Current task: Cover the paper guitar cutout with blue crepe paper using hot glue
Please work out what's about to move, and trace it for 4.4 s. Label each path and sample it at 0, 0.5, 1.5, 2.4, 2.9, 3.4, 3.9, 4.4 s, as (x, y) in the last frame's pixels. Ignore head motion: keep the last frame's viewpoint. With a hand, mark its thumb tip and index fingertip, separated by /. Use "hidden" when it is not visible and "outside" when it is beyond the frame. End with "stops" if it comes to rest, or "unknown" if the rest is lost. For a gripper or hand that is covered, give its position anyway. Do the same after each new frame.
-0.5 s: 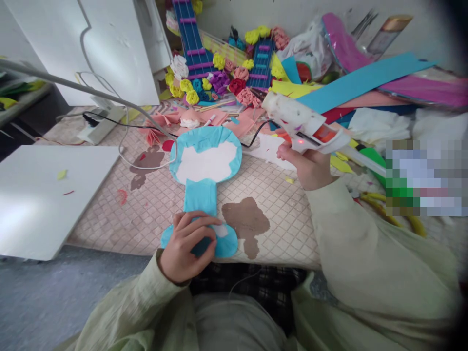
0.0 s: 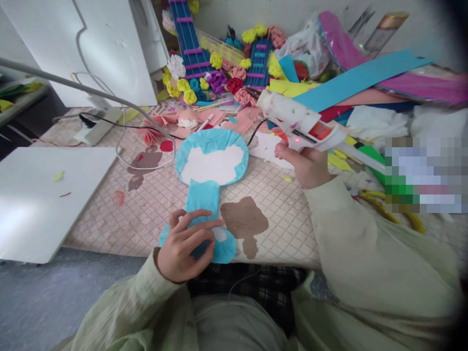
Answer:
white hot glue gun: (298, 122) (300, 121) (304, 127) (296, 130) (295, 130) (292, 130) (292, 131) (296, 135)
blue and white paper guitar cutout: (204, 195) (204, 194) (208, 179) stops
small blue crepe paper piece: (201, 250) (202, 252) (185, 218) (217, 213) (228, 214) (228, 214) (227, 214) (213, 214)
left hand: (211, 241)/(214, 245) (213, 245)/(217, 251) (197, 216)/(198, 217) (222, 209)/(223, 207) (221, 232)/(230, 216) (223, 232)/(230, 215) (221, 230)/(226, 211) (219, 208)/(213, 209)

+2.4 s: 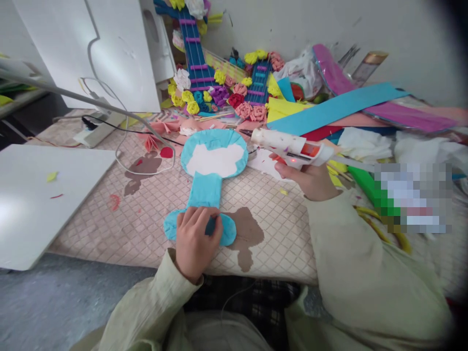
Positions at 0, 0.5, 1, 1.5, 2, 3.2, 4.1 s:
white hot glue gun: (292, 148) (291, 148) (289, 148) (289, 148) (293, 152) (258, 209) (255, 213)
small blue crepe paper piece: (214, 223) (224, 224) (225, 224) (224, 225) (209, 224) hidden hidden
left hand: (219, 219)/(220, 217) (217, 242)/(227, 226) (219, 243)/(226, 225) (217, 241)/(223, 221) (216, 218)/(210, 218) (190, 241)/(189, 244) (191, 245)/(190, 246)
right hand: (275, 165)/(273, 155) (275, 165)/(274, 156) (274, 166)/(273, 157) (273, 166)/(272, 158) (275, 166)/(273, 156) (254, 218)/(254, 213) (251, 217)/(254, 212)

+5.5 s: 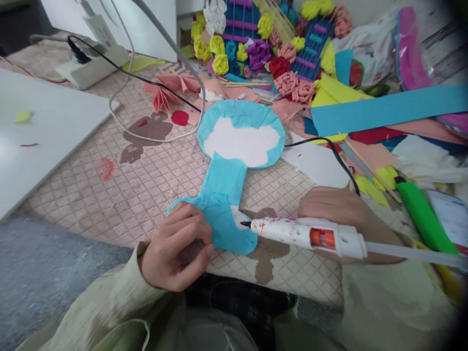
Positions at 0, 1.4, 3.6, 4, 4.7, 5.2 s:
white hot glue gun: (309, 235) (314, 242) (322, 218) (341, 180) (349, 164) (349, 164)
small blue crepe paper piece: hidden hidden hidden (195, 246) (193, 240) (186, 238)
left hand: (209, 246)/(210, 249) (209, 246)/(211, 250) (208, 246)/(211, 251) (207, 242)/(209, 249) (209, 239)/(208, 246) (214, 235)/(209, 241)
right hand: (300, 231)/(308, 233) (310, 230)/(328, 242) (317, 210)/(304, 204) (348, 179)/(333, 170) (354, 166)/(330, 152) (406, 180)/(385, 168)

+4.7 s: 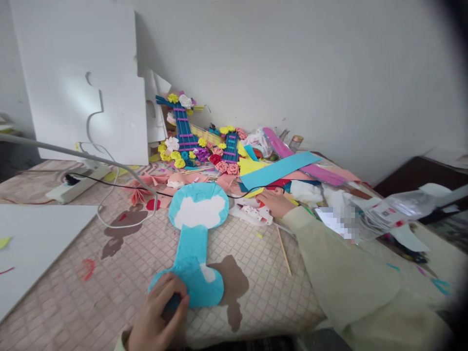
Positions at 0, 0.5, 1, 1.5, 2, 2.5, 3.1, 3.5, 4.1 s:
small blue crepe paper piece: (173, 304) (167, 298) (209, 278) stops
left hand: (185, 299)/(185, 305) (185, 288)/(183, 295) (205, 274)/(202, 282) (201, 275)/(198, 283) (205, 274)/(205, 277) (207, 274)/(206, 277) (205, 273)/(203, 275) (205, 272)/(202, 273) (195, 277)/(198, 270)
right hand: (271, 208)/(257, 203) (270, 219)/(262, 215) (227, 266)/(221, 265) (223, 275)/(209, 271) (224, 275)/(209, 273) (224, 280)/(211, 275) (215, 277)/(210, 273) stops

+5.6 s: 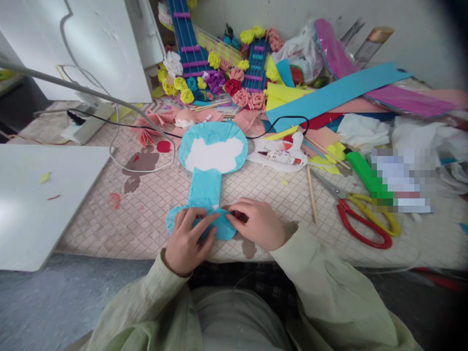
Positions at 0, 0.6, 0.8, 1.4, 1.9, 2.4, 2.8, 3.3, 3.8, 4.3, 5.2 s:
thin wooden stick: (312, 194) (312, 194) (312, 194) (311, 195) (335, 220) (258, 221) (256, 229) (257, 228) (258, 226) stops
left hand: (212, 229)/(220, 215) (210, 229)/(217, 216) (208, 230)/(215, 217) (207, 228)/(214, 217) (207, 228)/(213, 217) (208, 228)/(215, 218) (208, 227)/(215, 218) (208, 228)/(215, 218) (208, 228)/(215, 218) (206, 230)/(213, 218) (221, 209)/(222, 210)
right hand: (229, 216)/(229, 217) (231, 220)/(220, 214) (230, 220)/(218, 215) (304, 191)/(311, 198) (334, 225)/(337, 237) (290, 237)/(279, 230) (281, 240)/(272, 233) (283, 241)/(274, 236) (284, 241)/(275, 236) (286, 238)/(278, 234) (290, 237)/(280, 233)

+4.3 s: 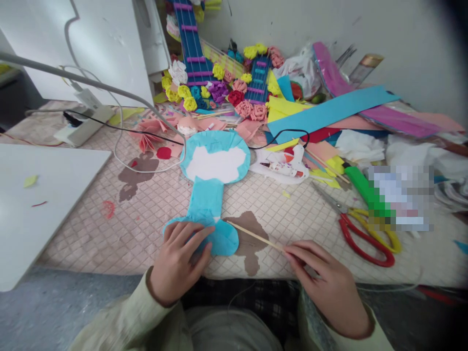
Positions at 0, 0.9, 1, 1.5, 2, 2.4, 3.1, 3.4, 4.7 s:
left hand: (207, 245)/(216, 232) (224, 222)/(224, 223) (224, 222)/(224, 223) (225, 222)/(224, 222) (224, 219)/(226, 217) (218, 212)/(226, 213) (208, 229)/(219, 222) (208, 246)/(221, 232) (211, 248)/(222, 234)
right hand: (292, 256)/(283, 251) (296, 255)/(285, 249) (296, 255)/(284, 249) (297, 256)/(287, 255) (302, 257)/(291, 255) (302, 255)/(290, 253) (294, 259)/(284, 253) (290, 257)/(279, 252) (291, 255)/(284, 250)

